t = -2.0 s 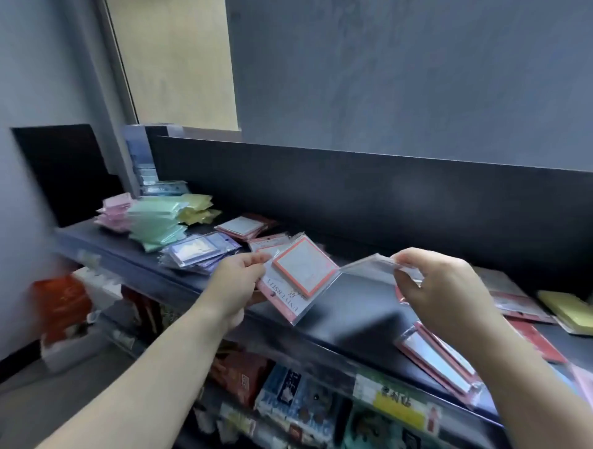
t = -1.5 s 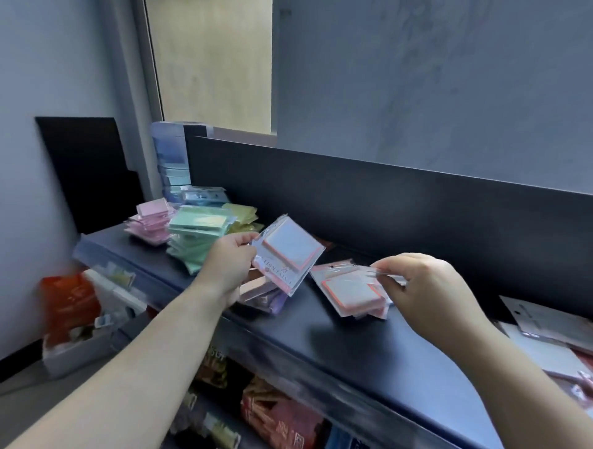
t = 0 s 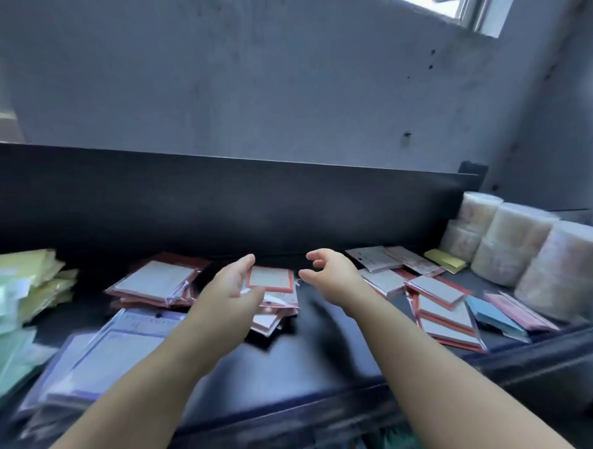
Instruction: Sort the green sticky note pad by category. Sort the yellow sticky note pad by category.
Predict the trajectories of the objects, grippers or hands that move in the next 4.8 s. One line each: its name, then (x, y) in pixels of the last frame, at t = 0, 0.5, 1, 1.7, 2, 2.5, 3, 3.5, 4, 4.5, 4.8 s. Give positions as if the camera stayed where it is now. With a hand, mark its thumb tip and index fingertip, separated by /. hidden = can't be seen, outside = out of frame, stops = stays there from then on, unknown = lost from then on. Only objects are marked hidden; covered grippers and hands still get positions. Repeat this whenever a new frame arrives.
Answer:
orange-bordered sticky note pack: (372, 257) (372, 257) (361, 258) (352, 243) (331, 255) (199, 332) (201, 318) (270, 276) stops
yellow sticky note pad: (446, 260) (446, 260) (441, 255) (432, 242) (413, 242) (301, 281) (307, 274) (297, 251) (134, 259) (21, 238) (15, 259)
left hand: (259, 283)/(254, 247) (404, 271)/(394, 247) (393, 269)/(374, 254) (378, 222)/(376, 231) (337, 235)/(347, 240) (148, 348)/(154, 340) (151, 332)/(159, 319) (234, 278)/(217, 258) outside outside outside
right hand: (303, 269)/(306, 253) (432, 271)/(422, 260) (452, 271)/(444, 267) (445, 247)/(442, 237) (434, 251)/(424, 236) (315, 304)/(310, 285) (308, 292)/(309, 276) (305, 270)/(298, 245) (119, 282)/(105, 257) outside outside

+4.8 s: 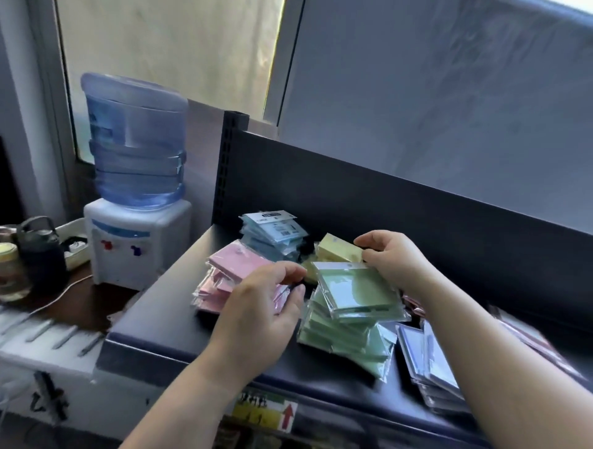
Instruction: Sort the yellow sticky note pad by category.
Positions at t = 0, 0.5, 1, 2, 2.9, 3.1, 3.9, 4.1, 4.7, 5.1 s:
red-backed white sticky note pack: outside outside outside outside outside outside (509, 420) (469, 401) (469, 301) (438, 297)
pink sticky note pad: outside outside outside outside outside outside outside outside outside (580, 342)
left hand: (305, 287)/(312, 273) (474, 328)/(481, 317) outside outside outside outside outside/(528, 445) outside/(470, 405) (481, 318)/(477, 287) (481, 296)/(455, 270)
right hand: (367, 251)/(352, 243) (522, 348)/(504, 320) outside outside outside outside outside outside outside (558, 336)/(568, 332)

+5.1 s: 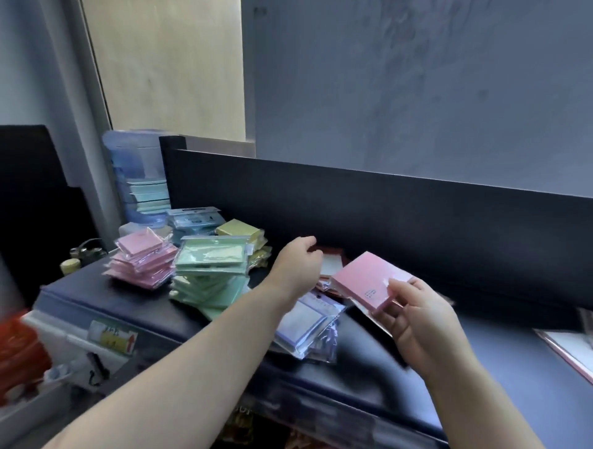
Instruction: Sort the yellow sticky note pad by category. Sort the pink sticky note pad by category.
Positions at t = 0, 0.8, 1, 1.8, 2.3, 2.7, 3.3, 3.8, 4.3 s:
pink sticky note pad: (372, 280) (129, 223) (133, 229) (138, 238) stops
left hand: (317, 252)/(312, 234) (115, 220)/(113, 209) (122, 226)/(128, 216) (228, 274)/(251, 258) outside/(591, 410) outside outside/(590, 324) outside outside
right hand: (384, 283)/(383, 276) (144, 233)/(160, 216) (134, 243)/(152, 225) (268, 306)/(284, 292) outside outside outside outside outside

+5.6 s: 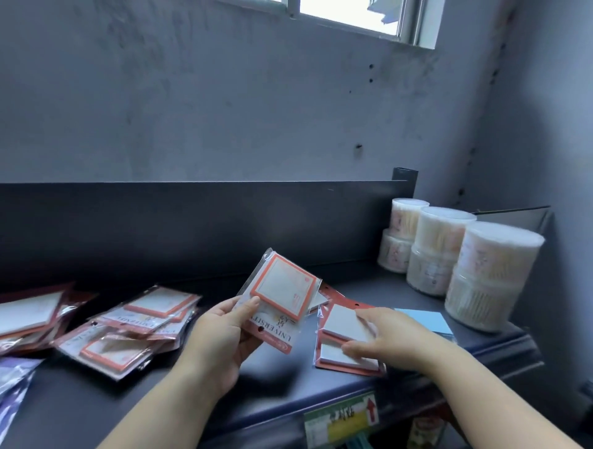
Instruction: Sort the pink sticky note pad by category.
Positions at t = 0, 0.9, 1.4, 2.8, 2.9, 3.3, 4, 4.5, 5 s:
orange-bordered sticky note pack: (278, 297) (140, 311) (128, 316) stops
red-backed white sticky note pack: (347, 322) (226, 288) (77, 289) (18, 317) stops
red-backed white sticky note pack: (345, 357) (345, 357) (345, 357) (345, 357) (345, 357) (343, 342) (330, 307) (253, 288) (5, 308)
red-backed white sticky note pack: (300, 301) (300, 301) (300, 301) (300, 301) (300, 301) (308, 295) (277, 298) (140, 328) outside
left hand: (259, 299)/(267, 296) (102, 330)/(118, 318) (11, 337)/(35, 325) (277, 331)/(277, 304) (292, 320)/(287, 296) (312, 311)/(280, 291) (262, 303)/(267, 298) (100, 364)/(106, 332) outside
right hand: (343, 349)/(359, 337) (256, 304)/(234, 286) (93, 300)/(70, 283) (316, 347)/(313, 309) (327, 365)/(326, 311) (351, 371)/(347, 330) (342, 317)/(349, 321) (277, 294)/(260, 277) (48, 315)/(24, 302)

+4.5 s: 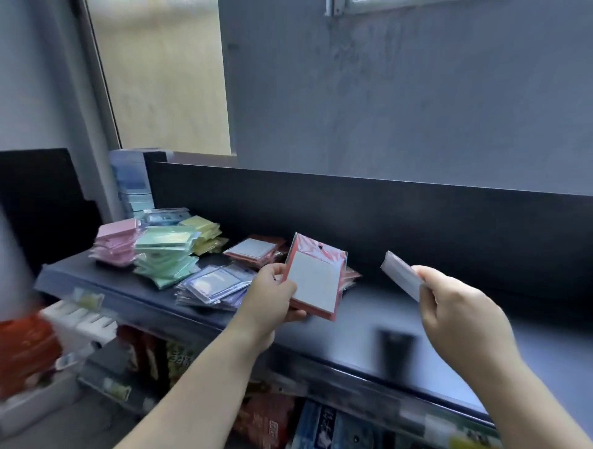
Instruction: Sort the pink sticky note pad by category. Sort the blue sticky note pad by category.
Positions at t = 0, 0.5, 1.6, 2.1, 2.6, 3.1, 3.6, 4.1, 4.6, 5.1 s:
red-backed white sticky note pack: (402, 275) (269, 241) hidden hidden hidden hidden hidden hidden hidden hidden
red-backed white sticky note pack: (315, 276) (197, 253) (258, 244) stops
blue sticky note pad: outside outside outside outside (503, 347) (296, 285) (87, 259) (132, 203) (156, 211) (160, 211)
left hand: (291, 286)/(298, 269) (174, 264)/(174, 249) (274, 243)/(279, 224) (470, 332)/(470, 296) (462, 359)/(452, 323) (274, 298)/(274, 279) (84, 266)/(95, 258) (73, 231)/(73, 222) (92, 229)/(91, 216) (86, 222)/(104, 212)
right hand: (424, 288)/(412, 269) (274, 249)/(265, 238) (363, 297)/(373, 286) (566, 377)/(581, 354) (509, 367)/(505, 341) (290, 303)/(298, 264) (79, 276)/(86, 246) (134, 211)/(134, 196) (156, 214)/(158, 205) (137, 216)/(145, 208)

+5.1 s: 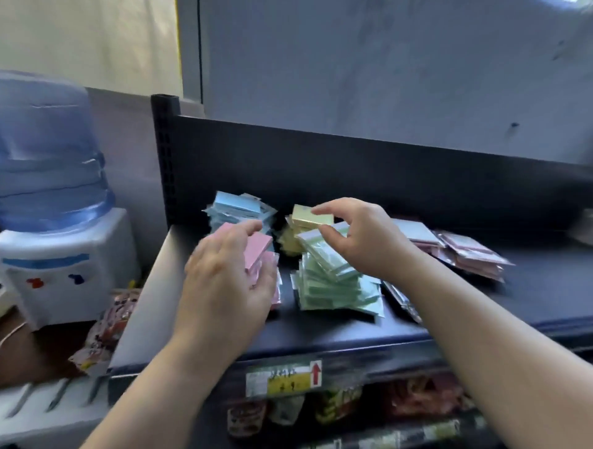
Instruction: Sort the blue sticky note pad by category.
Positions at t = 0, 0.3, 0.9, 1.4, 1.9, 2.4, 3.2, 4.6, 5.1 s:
stack of purple sticky note packs: (422, 288) (422, 288) (422, 288) (428, 287) (427, 291) (426, 290) (521, 243) (570, 236) (557, 221)
left hand: (275, 255)/(261, 226) (400, 280)/(392, 249) (440, 299)/(421, 285) (448, 282)/(417, 277) (439, 286)/(404, 280) (444, 272)/(421, 282) (569, 234)/(524, 228) (573, 243)/(562, 238) (563, 237)/(547, 231)
right hand: (321, 225)/(311, 209) (442, 283)/(428, 264) (489, 303)/(480, 299) (461, 290)/(449, 280) (460, 310)/(448, 278) (467, 300)/(459, 281) (569, 253)/(548, 244) outside/(582, 237) (590, 240)/(578, 229)

